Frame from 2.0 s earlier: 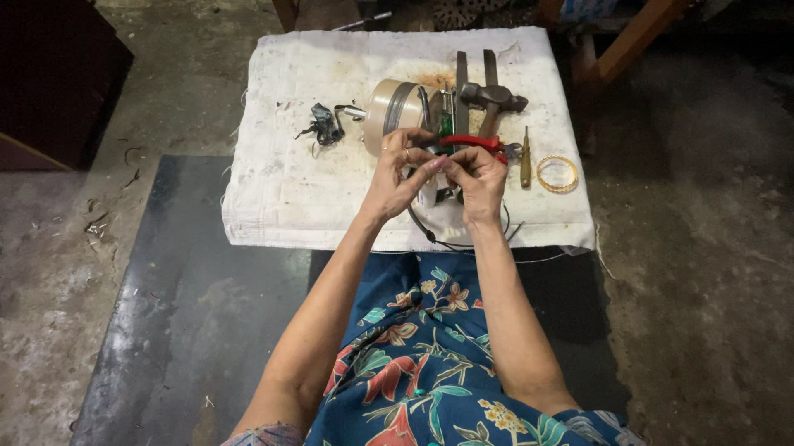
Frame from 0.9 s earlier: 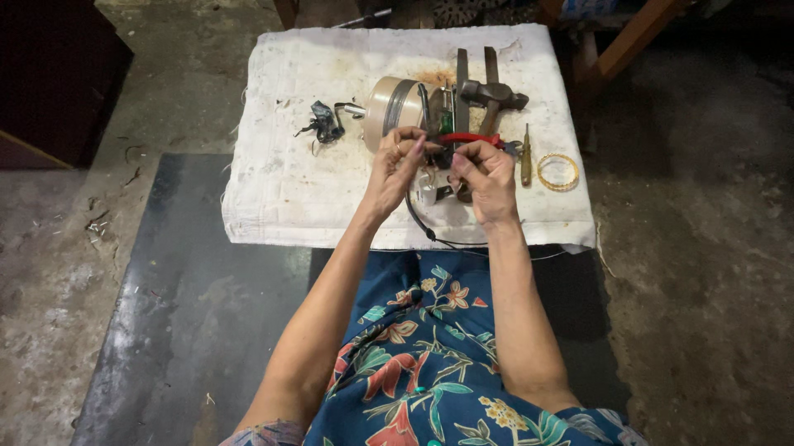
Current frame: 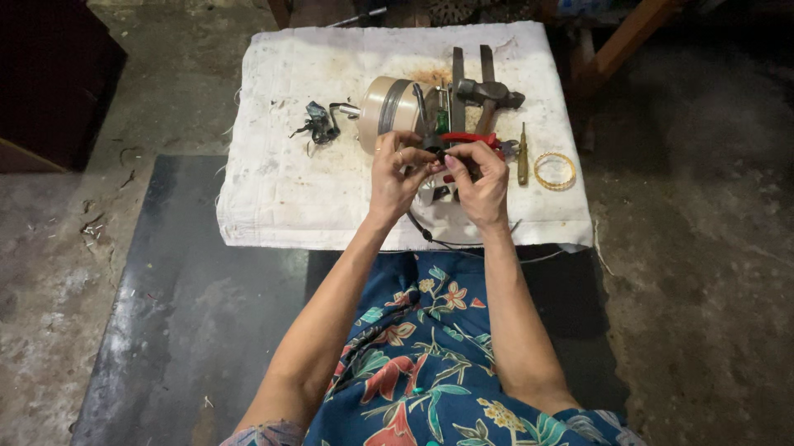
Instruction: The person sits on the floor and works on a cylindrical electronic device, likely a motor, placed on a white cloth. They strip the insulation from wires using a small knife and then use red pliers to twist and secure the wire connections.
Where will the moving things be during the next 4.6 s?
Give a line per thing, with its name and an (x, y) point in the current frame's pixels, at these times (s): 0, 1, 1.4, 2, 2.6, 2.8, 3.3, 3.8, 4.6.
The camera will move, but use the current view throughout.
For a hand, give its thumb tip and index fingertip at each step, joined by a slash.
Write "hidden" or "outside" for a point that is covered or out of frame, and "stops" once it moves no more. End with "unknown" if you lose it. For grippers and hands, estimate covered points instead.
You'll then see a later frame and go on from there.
left hand: (433, 170)/(431, 158) (430, 170)/(428, 158) (427, 149)/(420, 148) (444, 171)/(441, 155) (443, 172)/(436, 164) (442, 172)/(439, 162) (446, 176)/(439, 154) (427, 175)/(436, 160) (418, 167)/(433, 154)

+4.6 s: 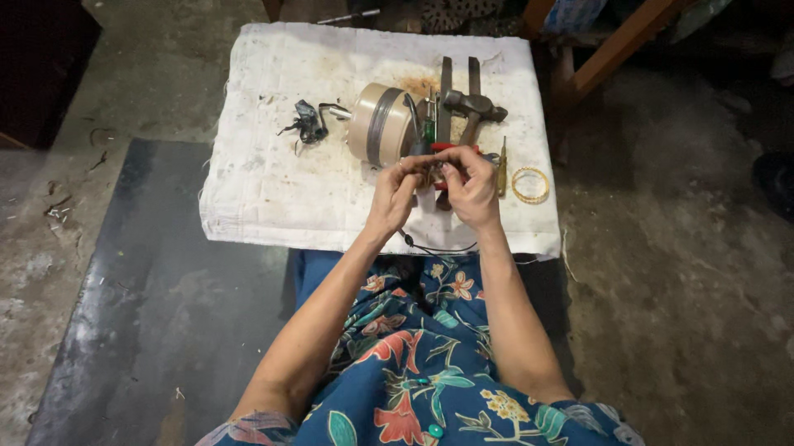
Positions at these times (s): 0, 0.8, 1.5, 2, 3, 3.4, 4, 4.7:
left hand: (419, 173)/(434, 161) (422, 164)/(427, 160) (421, 166)/(426, 155) (424, 170)/(429, 158) (424, 169)/(431, 162) (418, 169)/(424, 161) (416, 176)/(422, 166) (418, 179)/(422, 175)
right hand: (446, 164)/(440, 158) (437, 164)/(433, 159) (441, 172)/(435, 163) (434, 164)/(437, 167) (434, 160)/(452, 150) (426, 176)/(440, 159) (429, 177)/(433, 171) (432, 170)/(432, 166)

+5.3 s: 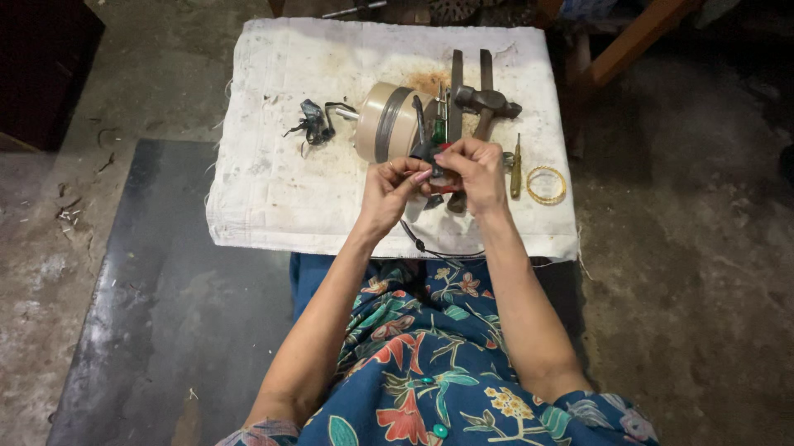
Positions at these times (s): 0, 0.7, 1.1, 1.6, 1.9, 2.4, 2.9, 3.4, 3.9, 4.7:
left hand: (425, 174)/(430, 171) (426, 167)/(430, 162) (425, 169)/(431, 165) (425, 176)/(436, 159) (431, 176)/(439, 154) (431, 162)/(437, 157) stops
right hand: (443, 156)/(443, 161) (459, 163)/(455, 150) (441, 167)/(439, 158) (448, 166)/(442, 156) (446, 160)/(448, 159) (443, 162)/(442, 162) (465, 158)/(470, 144) (438, 182)/(440, 174) (443, 170)/(444, 161) (434, 202)/(443, 167)

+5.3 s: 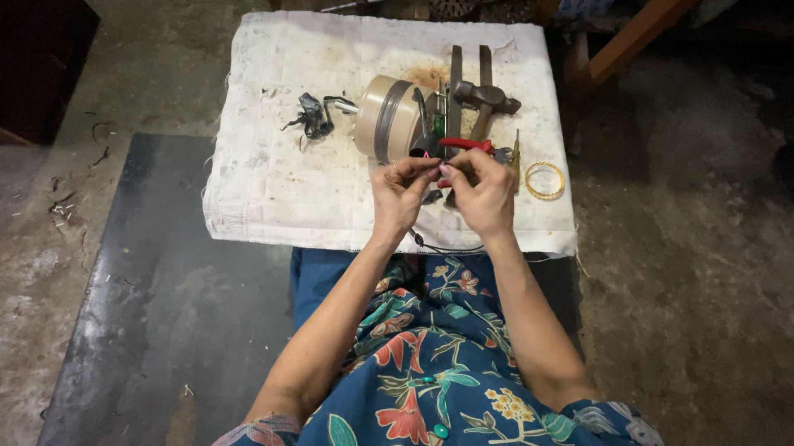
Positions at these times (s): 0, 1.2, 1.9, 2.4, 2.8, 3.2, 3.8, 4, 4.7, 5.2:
left hand: (434, 170)/(436, 161) (430, 167)/(424, 150) (437, 165)/(427, 155) (437, 176)/(435, 177) (434, 170)/(439, 174) (440, 173)/(439, 171) (438, 170)/(438, 165) (438, 170)/(438, 165) (435, 173)/(436, 172) (435, 175)/(436, 174)
right hand: (447, 168)/(450, 170) (456, 175)/(464, 164) (445, 170)/(452, 170) (449, 165)/(451, 167) (453, 167)/(449, 179) (454, 167)/(450, 179) (461, 179)/(465, 169) (461, 179)/(456, 170) (449, 179)/(450, 172) (450, 174)/(451, 172)

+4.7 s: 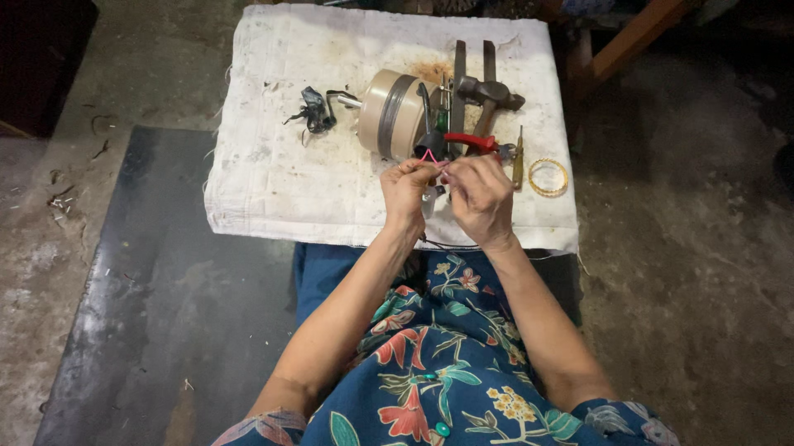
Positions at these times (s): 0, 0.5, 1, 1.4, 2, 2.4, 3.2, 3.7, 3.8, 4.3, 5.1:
right hand: (451, 173)/(452, 166) (452, 169)/(454, 167) (452, 165)/(459, 158) (461, 162)/(456, 154) (450, 171)/(453, 155) (450, 170)/(458, 158) (445, 170)/(456, 155) (450, 166)/(462, 141) (447, 171)/(461, 143) (444, 172)/(453, 148) (445, 175)/(461, 153)

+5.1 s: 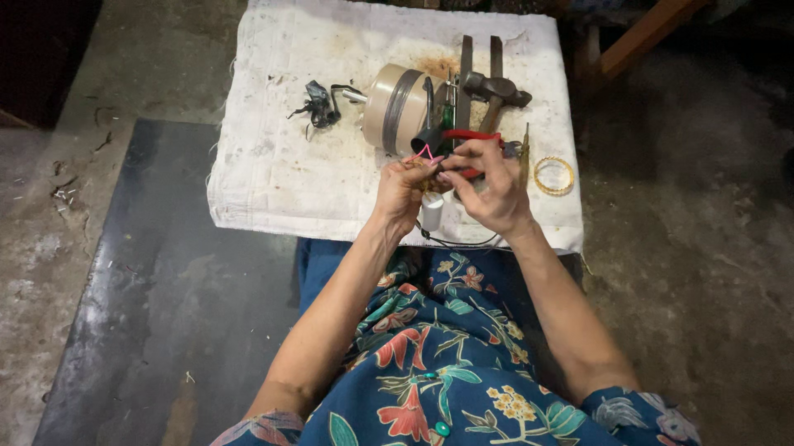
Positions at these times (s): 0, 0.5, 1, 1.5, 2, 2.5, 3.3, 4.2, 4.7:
right hand: (450, 173)/(467, 150) (447, 171)/(460, 154) (449, 169)/(459, 159) (450, 172)/(463, 152) (444, 172)/(459, 158) (449, 172)/(460, 160) (448, 173)/(457, 166) (461, 167)/(466, 147) (447, 176)/(455, 171)

